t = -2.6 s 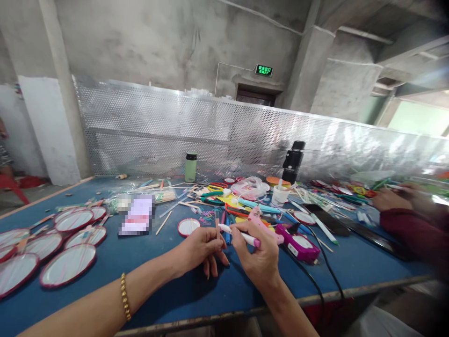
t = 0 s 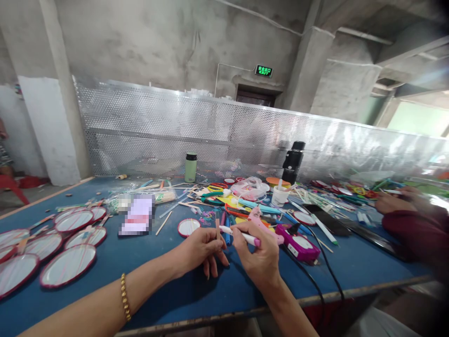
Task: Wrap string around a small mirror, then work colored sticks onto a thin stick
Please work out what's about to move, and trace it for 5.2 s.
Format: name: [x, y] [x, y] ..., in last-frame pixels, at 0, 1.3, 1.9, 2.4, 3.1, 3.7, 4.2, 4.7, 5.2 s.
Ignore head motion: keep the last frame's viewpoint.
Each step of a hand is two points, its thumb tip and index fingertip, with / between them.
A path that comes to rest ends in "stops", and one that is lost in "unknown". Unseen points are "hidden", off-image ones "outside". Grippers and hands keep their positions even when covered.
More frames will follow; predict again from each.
thin flat wooden stick: [217, 230] [217, 230] [217, 230] [213, 224] [200, 207] [211, 221] [213, 221] [213, 221] [216, 228]
white marker with magenta end: [239, 235] [240, 235] [247, 234] [242, 226] [227, 224] [216, 222] stops
teal marker: hidden hidden hidden hidden hidden hidden hidden [260, 205] [252, 209]
left hand: [231, 242]/[225, 248] [230, 242]/[226, 248] [229, 242]/[226, 247] [225, 233]/[223, 241] [208, 216]/[204, 225] [217, 230]/[212, 237] [217, 230]/[214, 237] [223, 230]/[217, 235] [227, 242]/[219, 244]
right hand: [236, 229]/[232, 236] [237, 229]/[234, 236] [242, 228]/[237, 232] [239, 226]/[233, 218] [215, 222]/[215, 229] [240, 224]/[241, 231] [236, 219]/[237, 223] [263, 199]/[264, 206] [264, 205]/[261, 202]

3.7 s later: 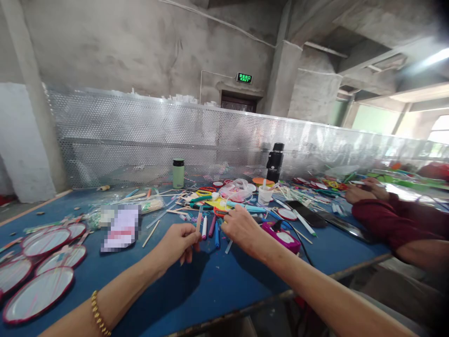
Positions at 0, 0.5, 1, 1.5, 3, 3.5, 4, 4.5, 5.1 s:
thin flat wooden stick: [199, 226] [200, 225] [201, 226] [204, 232] [208, 237] stops
teal marker: hidden hidden [243, 206] [236, 210] [236, 239] stops
left hand: [205, 235]/[200, 242] [205, 235]/[202, 241] [210, 233]/[205, 239] [215, 245]/[208, 248] [219, 248]/[215, 254] stops
right hand: [228, 226]/[230, 233] [224, 222]/[224, 225] [245, 200]/[247, 206] [246, 206]/[244, 203] [226, 234]/[224, 240] [224, 236]/[222, 240] [224, 235]/[223, 240] stops

